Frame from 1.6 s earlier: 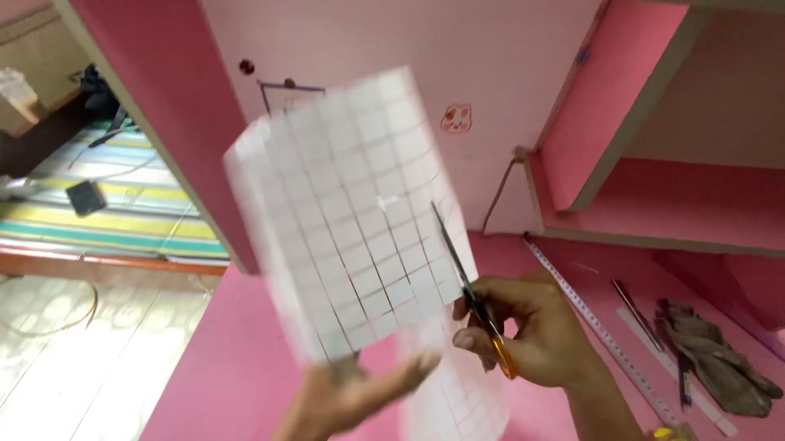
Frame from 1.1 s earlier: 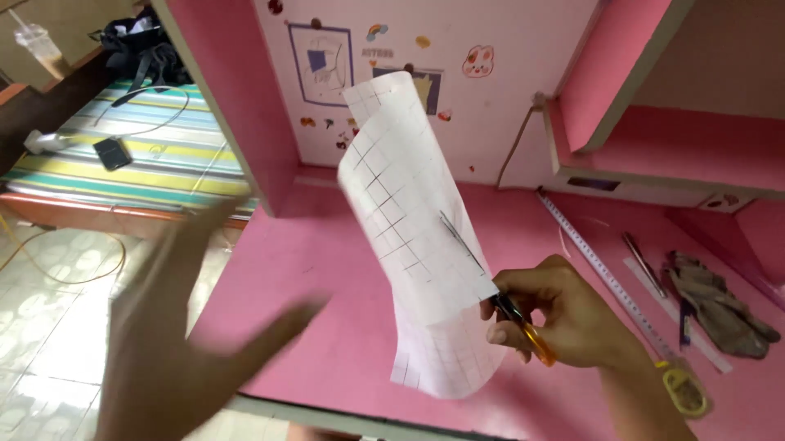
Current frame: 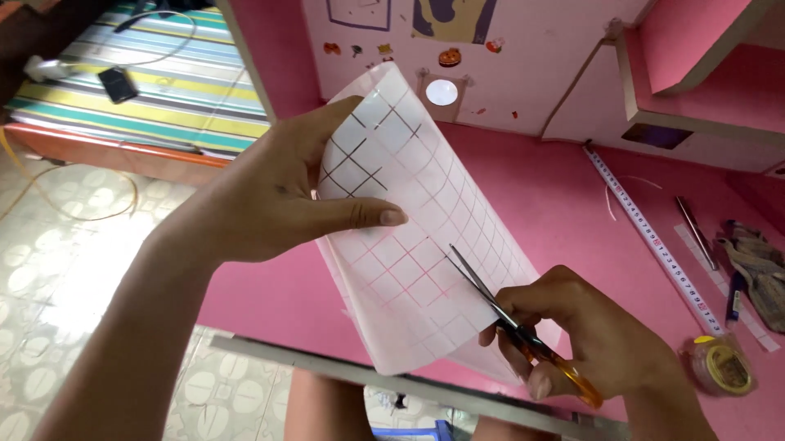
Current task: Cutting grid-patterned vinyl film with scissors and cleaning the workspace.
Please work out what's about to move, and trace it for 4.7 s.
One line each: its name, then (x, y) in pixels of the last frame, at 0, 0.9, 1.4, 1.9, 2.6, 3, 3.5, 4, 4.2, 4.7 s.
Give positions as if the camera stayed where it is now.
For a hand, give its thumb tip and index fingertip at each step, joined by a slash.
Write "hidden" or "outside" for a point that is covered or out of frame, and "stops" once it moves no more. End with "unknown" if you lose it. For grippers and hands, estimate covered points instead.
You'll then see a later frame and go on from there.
white grid-patterned vinyl film: (423, 239) (447, 198) (447, 215) (440, 215) (435, 210) stops
orange-handled scissors: (509, 322) (506, 232) (506, 250) (497, 246) (491, 249) stops
left hand: (400, 218)/(410, 147) (424, 196)/(430, 131) (420, 210)/(428, 149) (417, 213)/(423, 152) (418, 212)/(422, 149) (417, 209)/(421, 154) (415, 198)/(420, 155) stops
right hand: (527, 392)/(486, 353) (508, 250)/(468, 239) (516, 278)/(487, 250) (507, 271)/(479, 268) (496, 276)/(471, 264) (495, 276)/(472, 260) (495, 277)/(473, 262) (494, 276)/(474, 266) (498, 277)/(472, 258) (496, 280)/(478, 266)

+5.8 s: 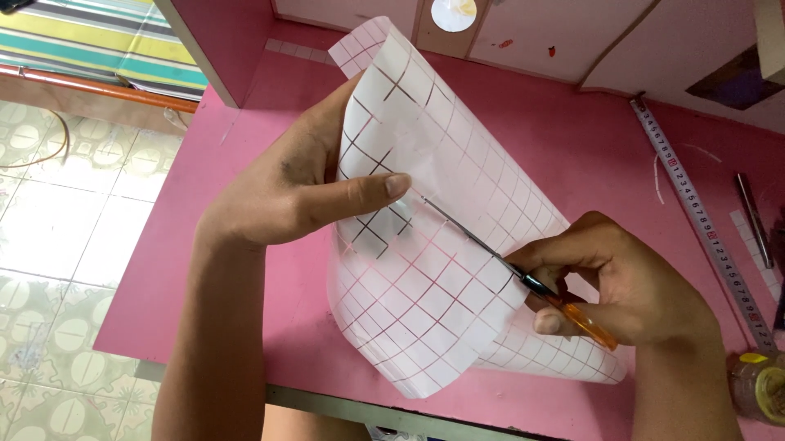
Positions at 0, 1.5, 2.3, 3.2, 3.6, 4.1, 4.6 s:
left hand: (405, 186)/(417, 122) (404, 184)/(413, 128) (405, 185)/(416, 124) (404, 185)/(425, 112) (404, 186)/(422, 117) (404, 184)/(426, 111) (404, 186)/(426, 109)

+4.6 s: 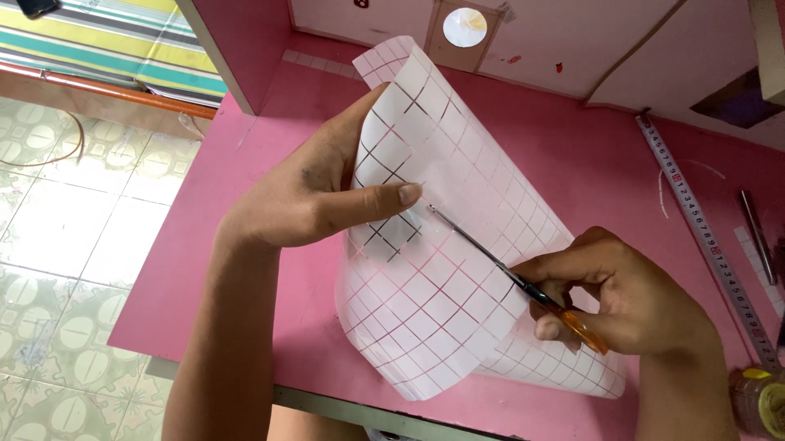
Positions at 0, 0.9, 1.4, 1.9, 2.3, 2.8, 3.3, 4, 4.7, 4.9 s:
left hand: (416, 194)/(438, 122) (426, 246)/(445, 105) (426, 243)/(444, 116) (424, 242)/(446, 114) (425, 241)/(446, 114) (425, 243)/(448, 108) (425, 241)/(441, 94) (424, 242)/(444, 103) stops
right hand: (528, 334)/(499, 278) (530, 336)/(494, 285) (523, 334)/(492, 292) (520, 328)/(495, 292) (519, 327)/(498, 306) (520, 328)/(492, 290) (517, 328)/(492, 292) (519, 330)/(493, 292) (515, 329)/(500, 308) (518, 328)/(498, 302)

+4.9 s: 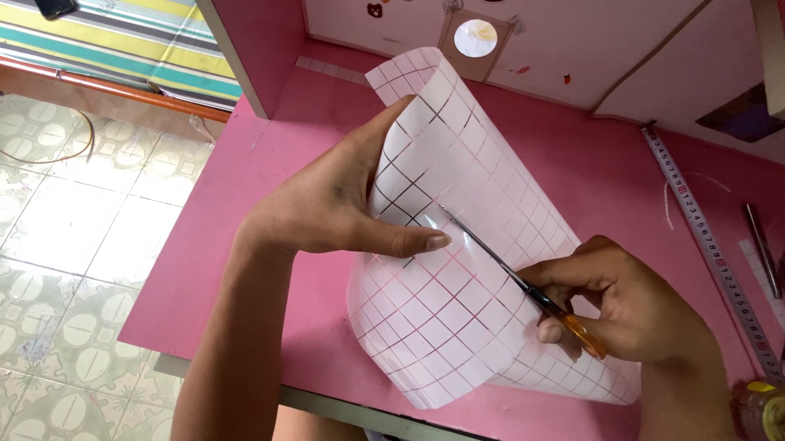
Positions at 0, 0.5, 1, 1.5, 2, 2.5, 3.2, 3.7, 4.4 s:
orange-handled scissors: (526, 288) (528, 289) (531, 279) (516, 253) stops
left hand: (439, 246)/(458, 110) (445, 249)/(468, 123) (440, 246)/(462, 116) (437, 227)/(454, 109) (443, 226)/(456, 119) (445, 226)/(458, 118) (444, 228)/(457, 118) (444, 230)/(457, 119) (444, 229)/(458, 112)
right hand: (527, 335)/(507, 309) (534, 340)/(509, 306) (531, 331)/(495, 285) (521, 302)/(492, 273) (523, 295)/(496, 273) (522, 294)/(495, 265) (520, 294)/(497, 277) (524, 298)/(493, 270) (517, 294)/(507, 289)

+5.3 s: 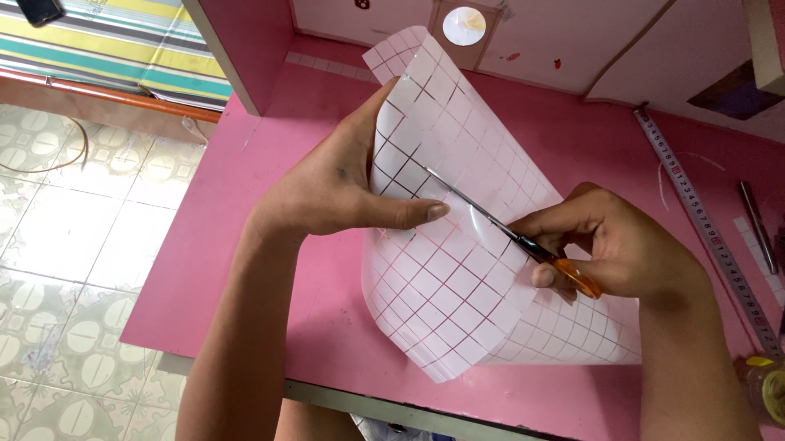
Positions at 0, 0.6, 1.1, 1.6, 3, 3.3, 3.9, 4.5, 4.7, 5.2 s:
left hand: (439, 214)/(448, 100) (440, 215)/(447, 100) (439, 216)/(449, 102) (438, 215)/(450, 93) (439, 215)/(451, 95) (437, 209)/(443, 88) (441, 211)/(441, 86) (441, 213)/(443, 84) (442, 214)/(444, 86) (439, 213)/(440, 90)
right hand: (517, 277)/(505, 272) (515, 277)/(500, 270) (521, 280)/(494, 256) (521, 282)/(492, 249) (518, 283)/(492, 252) (522, 283)/(493, 247) (523, 285)/(491, 245) (515, 283)/(483, 252) (510, 282)/(478, 246) (508, 279)/(477, 238)

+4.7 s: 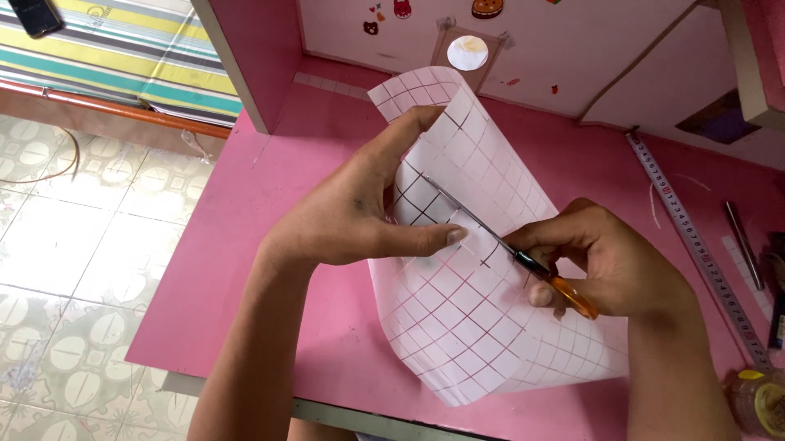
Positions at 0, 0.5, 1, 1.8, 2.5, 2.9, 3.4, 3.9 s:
left hand: (458, 235)/(457, 113) (454, 233)/(453, 116) (456, 233)/(462, 120) (456, 232)/(455, 118) (457, 233)/(457, 119) (454, 235)/(463, 124) (456, 233)/(461, 121) (441, 201)/(421, 189)

